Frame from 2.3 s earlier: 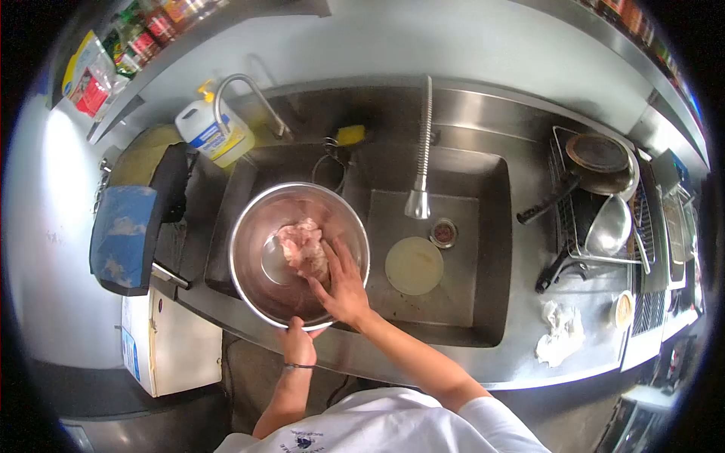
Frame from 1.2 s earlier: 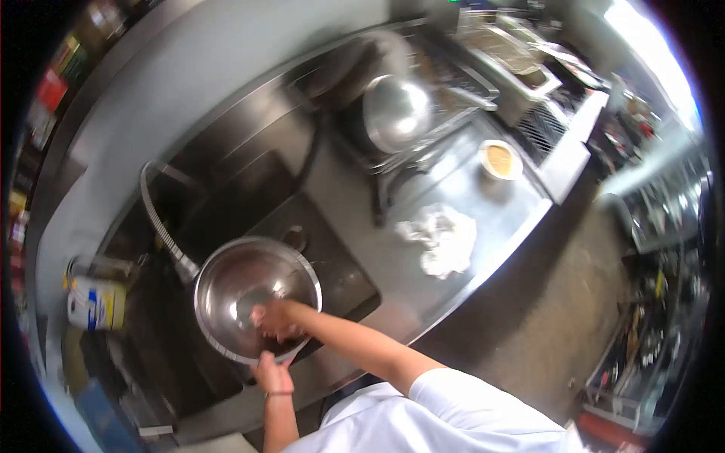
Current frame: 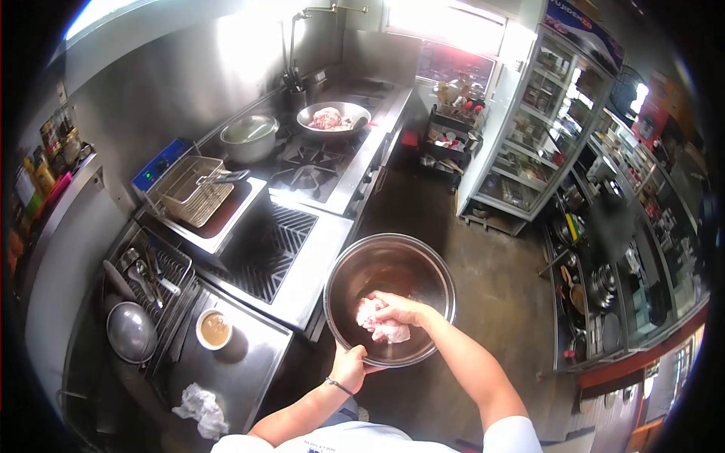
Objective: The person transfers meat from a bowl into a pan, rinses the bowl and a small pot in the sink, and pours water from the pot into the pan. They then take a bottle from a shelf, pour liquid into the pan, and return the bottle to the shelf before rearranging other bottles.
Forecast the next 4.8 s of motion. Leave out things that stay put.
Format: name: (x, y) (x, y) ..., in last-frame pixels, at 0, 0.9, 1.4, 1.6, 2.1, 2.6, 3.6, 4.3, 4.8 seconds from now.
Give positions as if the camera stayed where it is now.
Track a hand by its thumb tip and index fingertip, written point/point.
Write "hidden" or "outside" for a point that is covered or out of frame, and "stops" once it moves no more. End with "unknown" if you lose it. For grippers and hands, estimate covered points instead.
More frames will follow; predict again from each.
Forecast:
large steel mixing bowl: (390, 300) (325, 152) (321, 135) (318, 153) (355, 274) (373, 451) hidden outside outside
handful of raw meat: (382, 319) (343, 103) (344, 123) (344, 123) (344, 123) (344, 123) hidden hidden hidden
crumpled white paper towel: (202, 409) (202, 409) (202, 409) (202, 409) (202, 409) (202, 409) (169, 442) (183, 451) (172, 434)
left hand: (366, 348)/(362, 323) (336, 178)/(334, 178) (342, 153)/(337, 155) (347, 174)/(341, 176) (394, 277)/(383, 278) (407, 432)/(402, 451) unknown
right hand: (372, 315)/(364, 302) (337, 98)/(341, 97) (349, 113)/(346, 112) (346, 111)/(345, 112) (333, 166)/(334, 168) (282, 372)/(269, 375) (167, 443)/(163, 440) (173, 450)/(172, 440) (164, 433)/(163, 431)

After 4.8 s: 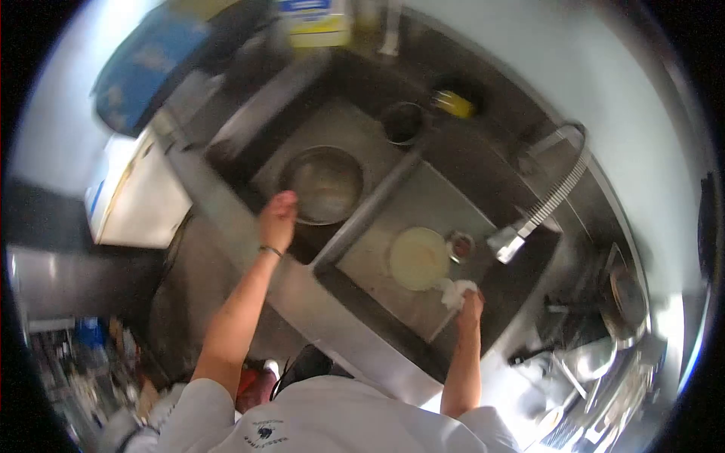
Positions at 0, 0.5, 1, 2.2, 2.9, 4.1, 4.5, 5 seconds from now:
crumpled white paper towel: (457, 294) (285, 295) (261, 423) (271, 443) hidden hidden hidden hidden
left hand: (291, 203)/(293, 194) (269, 311)/(261, 294) outside/(266, 452) (399, 446)/(403, 442) outside unknown
right hand: (464, 289)/(462, 281) (278, 275)/(271, 274) (248, 425)/(251, 423) (264, 443)/(271, 445) (300, 432)/(301, 431) unknown

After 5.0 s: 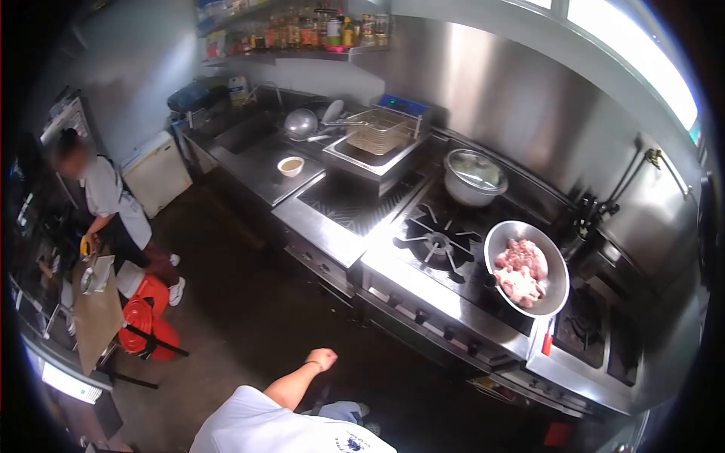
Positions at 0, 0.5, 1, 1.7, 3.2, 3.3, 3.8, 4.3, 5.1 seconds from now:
small aluminum bowl-shaped pot: (300, 125) (300, 125) (300, 125) (299, 123) (254, 137) (254, 137) (252, 140) (260, 147) (258, 137)
metal faucet lever handle: hidden hidden hidden (262, 102) (280, 109) stops

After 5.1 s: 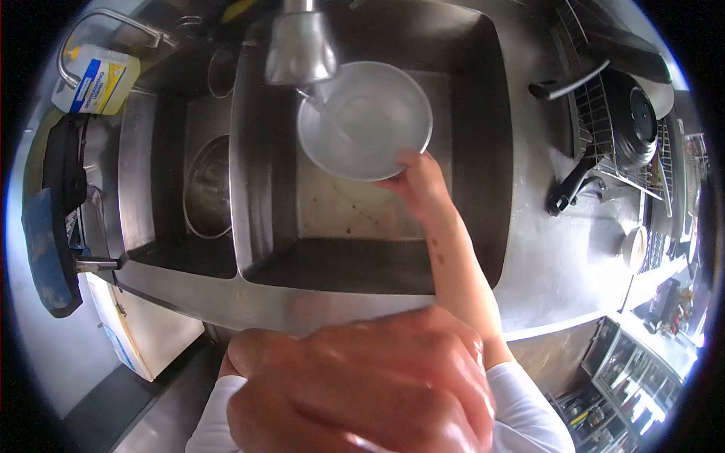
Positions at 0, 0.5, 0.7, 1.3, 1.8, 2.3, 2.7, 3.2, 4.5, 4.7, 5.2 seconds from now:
small aluminum bowl-shaped pot: (365, 121) (364, 122) (364, 121) (361, 120) (350, 125) stops
right hand: (396, 151)/(388, 142) (394, 152)/(389, 136) (393, 152)/(390, 133) (390, 148)/(394, 130) (387, 149)/(396, 129) (390, 150)/(409, 118) stops

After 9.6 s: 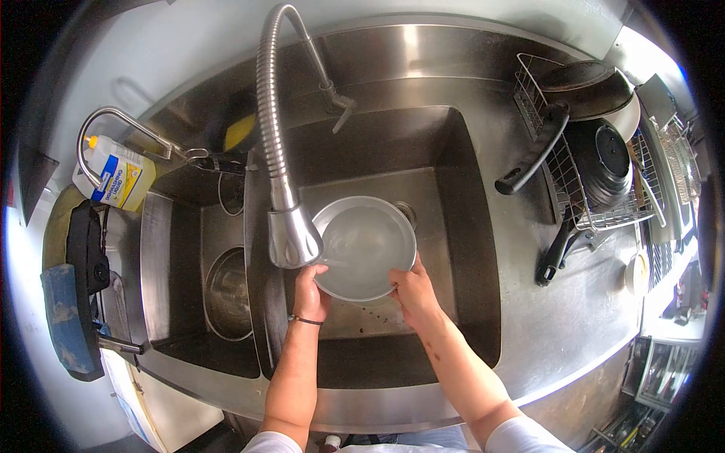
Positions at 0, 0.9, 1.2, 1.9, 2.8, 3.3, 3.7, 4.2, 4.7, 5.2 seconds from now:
small aluminum bowl-shaped pot: (364, 248) (363, 249) (363, 249) (364, 248) (363, 245) (371, 264) (376, 281) (377, 289) (390, 295) (510, 384)
metal faucet lever handle: (342, 116) (342, 116) (342, 116) (342, 116) (342, 116) (342, 116) (340, 115) (338, 116) (334, 103) (336, 102)
left hand: (319, 262)/(329, 252) (320, 263)/(328, 251) (319, 264)/(327, 252) (321, 264)/(328, 252) (291, 222)/(310, 213) (340, 108)/(339, 116) (341, 112)/(343, 123) (331, 118)/(338, 127) (321, 89)/(338, 105) (336, 204)/(338, 209)
right hand: (389, 272)/(396, 241) (390, 274)/(397, 242) (390, 274)/(395, 242) (391, 273)/(397, 242) (385, 285)/(386, 246) (398, 300)/(409, 257) (406, 318)/(417, 272) (408, 324)/(421, 278) (420, 333)/(434, 287) (524, 419)/(533, 372)

